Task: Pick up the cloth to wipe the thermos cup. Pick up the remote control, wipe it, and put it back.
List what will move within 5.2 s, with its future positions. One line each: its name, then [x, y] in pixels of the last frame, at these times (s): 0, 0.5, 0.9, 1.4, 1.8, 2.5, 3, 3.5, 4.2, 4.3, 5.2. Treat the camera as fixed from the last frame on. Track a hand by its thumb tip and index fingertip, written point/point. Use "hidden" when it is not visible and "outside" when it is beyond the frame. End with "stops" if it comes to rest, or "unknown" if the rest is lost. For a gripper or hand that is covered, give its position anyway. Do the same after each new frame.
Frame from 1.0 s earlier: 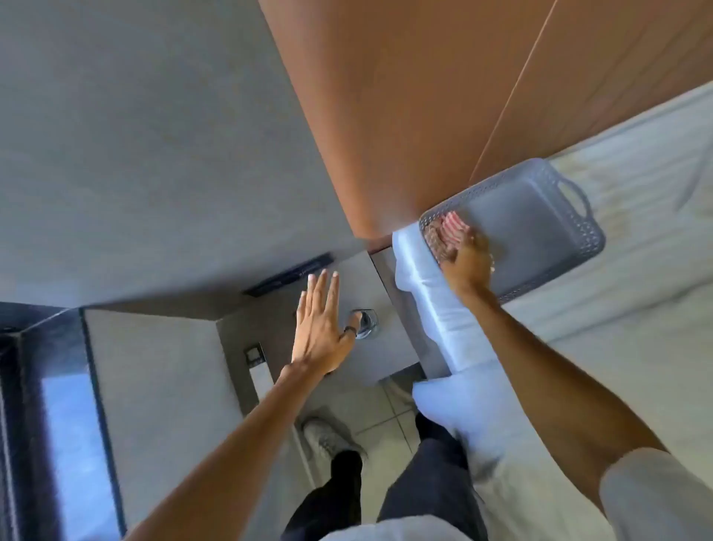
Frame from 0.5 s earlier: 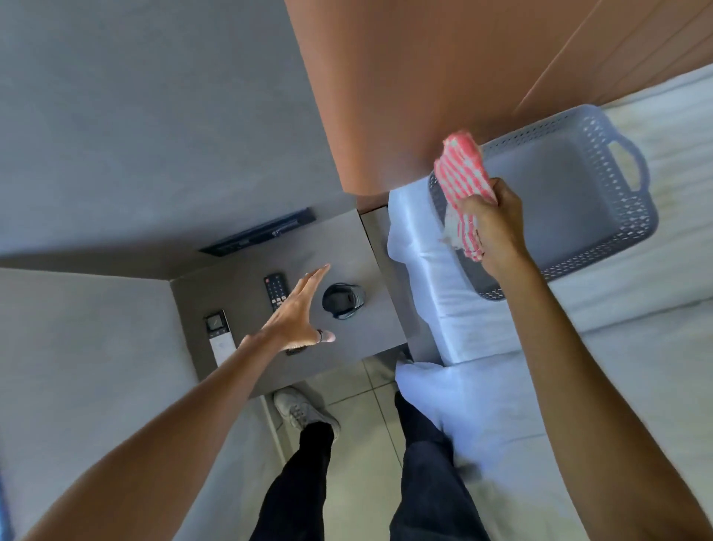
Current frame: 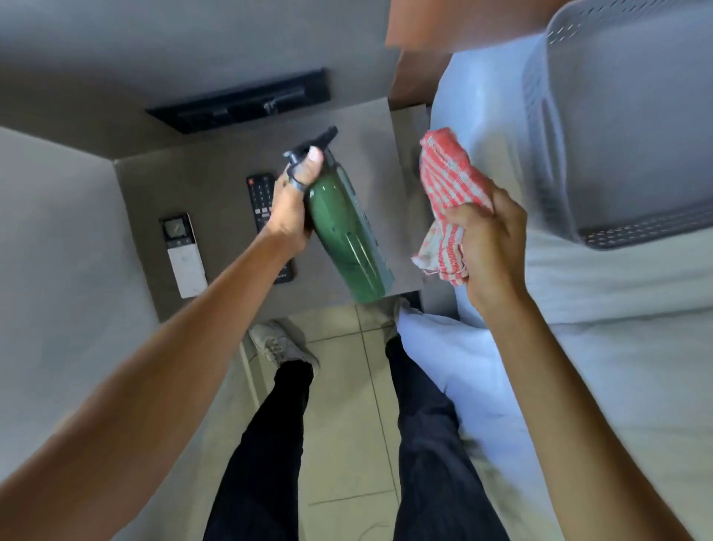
red and white striped cloth: [448, 201] [345, 241] [343, 230] [348, 235] [364, 265] [418, 343] [412, 276] [378, 305] [210, 214] [206, 215] [200, 235]
green thermos bottle: [343, 221] [338, 202] [339, 217] [343, 207] [361, 220] [325, 218] [349, 169] [364, 178] stops
black TV remote: [264, 212] [264, 212] [264, 212] [264, 212] [264, 212] [264, 212] [264, 212] [264, 212] [213, 221] [201, 223] [197, 221]
left hand: [327, 155]/[338, 164] [327, 156]/[352, 178] [333, 143]/[358, 178] [343, 158]/[362, 180] [368, 150]/[375, 176] [296, 133]/[321, 168] [373, 184]/[342, 149] [288, 229]/[243, 229] [258, 282]/[239, 251] [249, 273]/[233, 255] [244, 287]/[232, 253]
right hand: [451, 215]/[452, 178] [334, 297]/[332, 247] [352, 251]/[341, 216] [351, 262]/[346, 216] [356, 306]/[355, 255] [389, 319]/[356, 295] [421, 252]/[381, 254] [391, 276]/[358, 286] [229, 235]/[221, 197] [225, 242]/[209, 210] [223, 246]/[196, 230]

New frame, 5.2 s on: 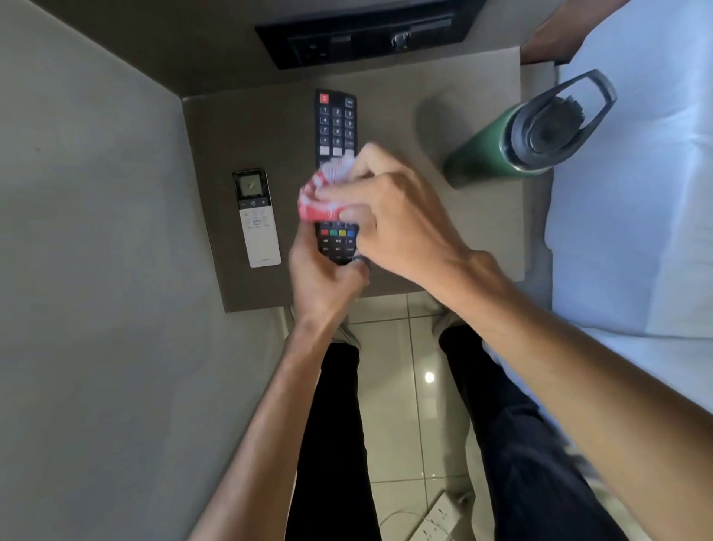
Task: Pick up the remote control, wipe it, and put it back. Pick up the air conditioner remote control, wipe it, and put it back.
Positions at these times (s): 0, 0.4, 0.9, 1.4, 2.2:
red and white striped cloth: [325, 193] [439, 263] [416, 238] [372, 208] [320, 186]
black TV remote: [336, 173] [347, 190] [351, 198] stops
white air conditioner remote: [257, 218] [257, 218] [257, 218] [267, 211] [285, 227]
left hand: [359, 262]/[346, 220] [372, 244]/[338, 209] [331, 216]/[277, 211] [297, 238]/[255, 232] [321, 274]/[281, 239]
right hand: [350, 209]/[321, 186] [458, 223]/[400, 241] [426, 234]/[399, 222] [367, 208]/[359, 177] [230, 112]/[256, 150]

